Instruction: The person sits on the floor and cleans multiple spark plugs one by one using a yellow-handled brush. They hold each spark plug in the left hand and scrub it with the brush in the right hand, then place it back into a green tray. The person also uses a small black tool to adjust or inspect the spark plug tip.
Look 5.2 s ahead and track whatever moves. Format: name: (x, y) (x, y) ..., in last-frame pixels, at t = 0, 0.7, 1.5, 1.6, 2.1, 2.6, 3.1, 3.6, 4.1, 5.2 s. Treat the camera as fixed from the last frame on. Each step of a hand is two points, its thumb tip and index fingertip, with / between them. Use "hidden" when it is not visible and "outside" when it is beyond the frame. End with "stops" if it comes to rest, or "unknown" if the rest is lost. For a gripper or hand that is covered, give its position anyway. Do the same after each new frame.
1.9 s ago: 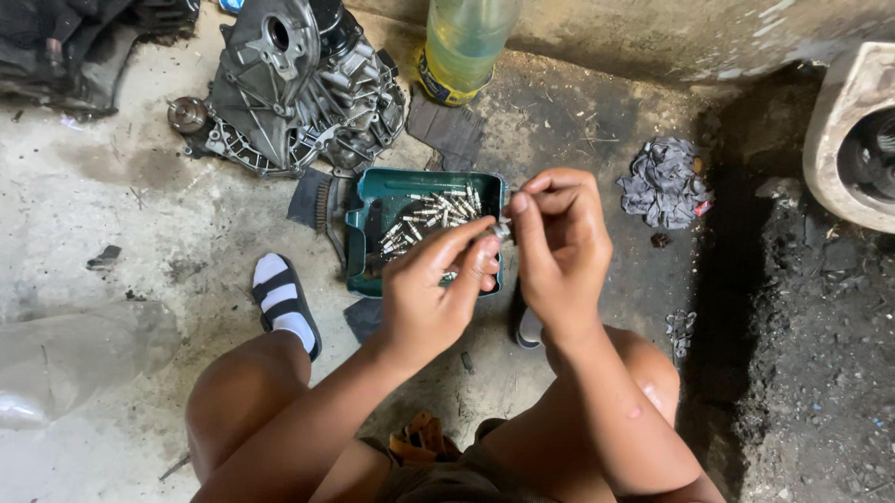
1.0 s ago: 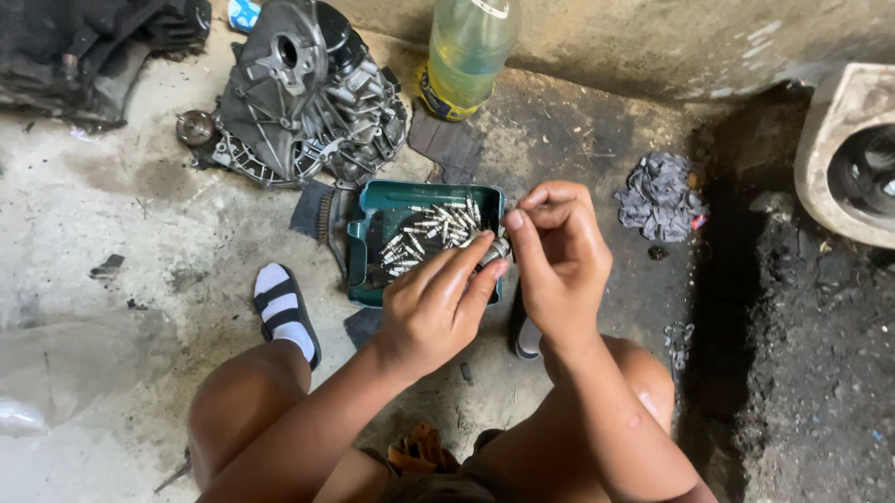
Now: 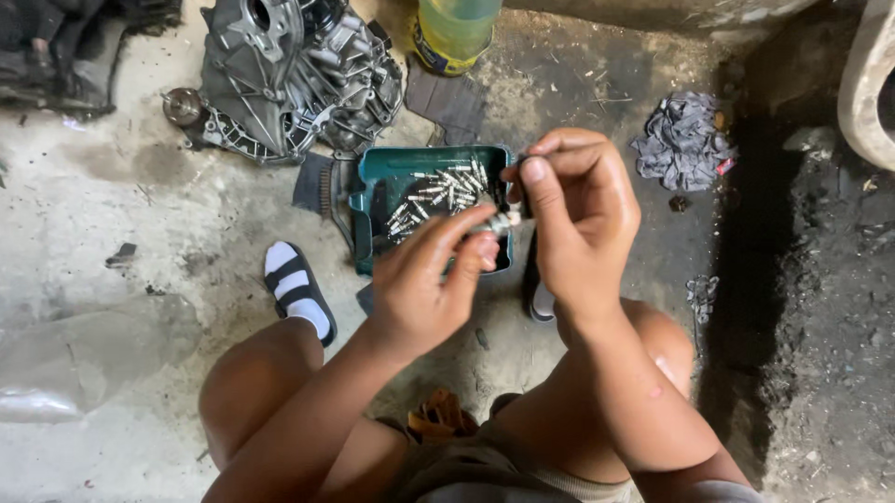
white ceramic spark plug: (498, 222) (476, 216) (485, 218) (486, 215) (429, 98) (390, 85) (342, 68) (383, 76) (450, 154) (498, 190)
small folded black sandpaper: (515, 172) (497, 207) (493, 201) (494, 196) (573, 168) (377, 294) (403, 258) (496, 188) (518, 174) (510, 169)
left hand: (486, 238)/(488, 208) (462, 209)/(467, 238) (475, 204)/(477, 234) (474, 193)/(475, 225) (394, 90)/(405, 146) (269, 45)/(291, 106) (323, 55)/(339, 130) (353, 59)/(364, 144) (433, 147)/(427, 181) (510, 204)/(478, 213)
right hand: (529, 166)/(541, 173) (500, 213)/(506, 204) (500, 196)/(519, 200) (499, 196)/(517, 200) (574, 136)/(582, 151) (380, 303)/(381, 312) (409, 258)/(409, 268) (501, 169)/(509, 190) (526, 174)/(533, 168) (520, 175)/(537, 180)

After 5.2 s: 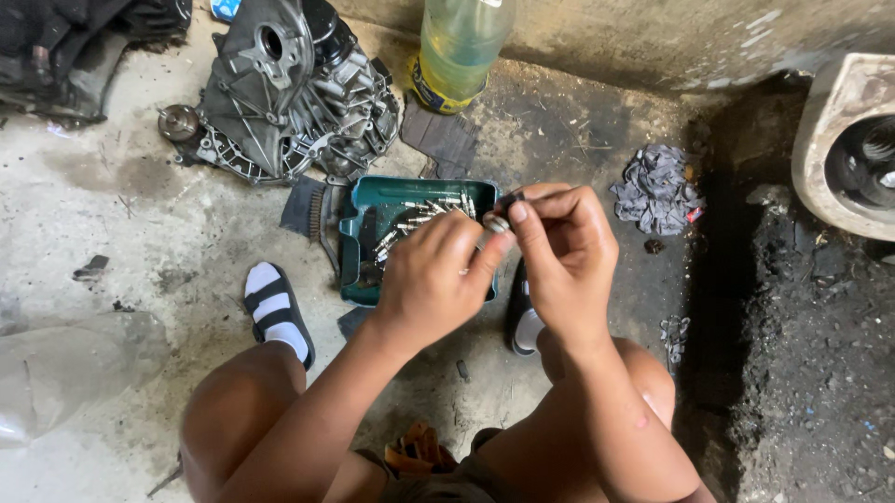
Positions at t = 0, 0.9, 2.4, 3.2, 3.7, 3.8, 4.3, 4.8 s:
white ceramic spark plug: (496, 224) (497, 227) (498, 220) (486, 223) (493, 227) (479, 218) (482, 225) (488, 237)
left hand: (508, 237)/(476, 244) (472, 220)/(491, 250) (499, 229)/(481, 228) (477, 224)/(470, 226) (484, 225)/(473, 235) (470, 214)/(464, 228) (466, 219)/(466, 227) (476, 231)/(474, 234)
right hand: (518, 210)/(533, 216) (525, 218)/(540, 219) (517, 207)/(531, 219) (524, 209)/(535, 226) (512, 213)/(529, 219) (504, 220)/(521, 226) (498, 218)/(516, 225) (506, 214)/(523, 223)

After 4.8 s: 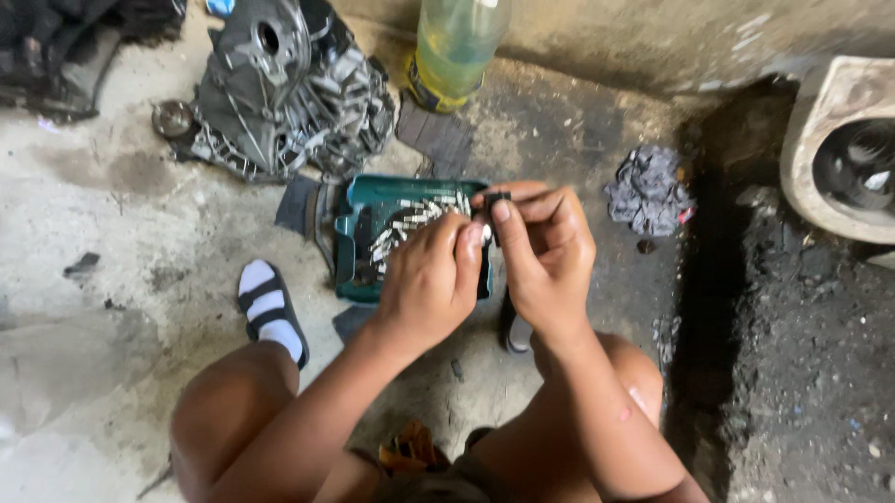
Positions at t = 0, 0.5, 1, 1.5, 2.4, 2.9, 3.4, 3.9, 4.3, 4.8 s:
small folded black sandpaper: (496, 204) (494, 215) (513, 210) (517, 207) (505, 213) (495, 220) (522, 209) (546, 210) (511, 209) (521, 208)
left hand: (472, 228)/(470, 231) (459, 222)/(465, 232) (472, 227)/(469, 237) (486, 227)/(481, 235) (464, 213)/(469, 231) (465, 212)/(468, 232) (475, 221)/(477, 239) (465, 216)/(466, 226) (483, 227)/(470, 226) (468, 210)/(477, 225)
right hand: (502, 211)/(519, 220) (492, 228)/(515, 235) (519, 213)/(528, 214) (518, 211)/(528, 215) (510, 217)/(517, 227) (499, 223)/(511, 232) (532, 206)/(543, 214) (551, 212)/(562, 207) (517, 219)/(524, 213) (526, 214)/(534, 215)

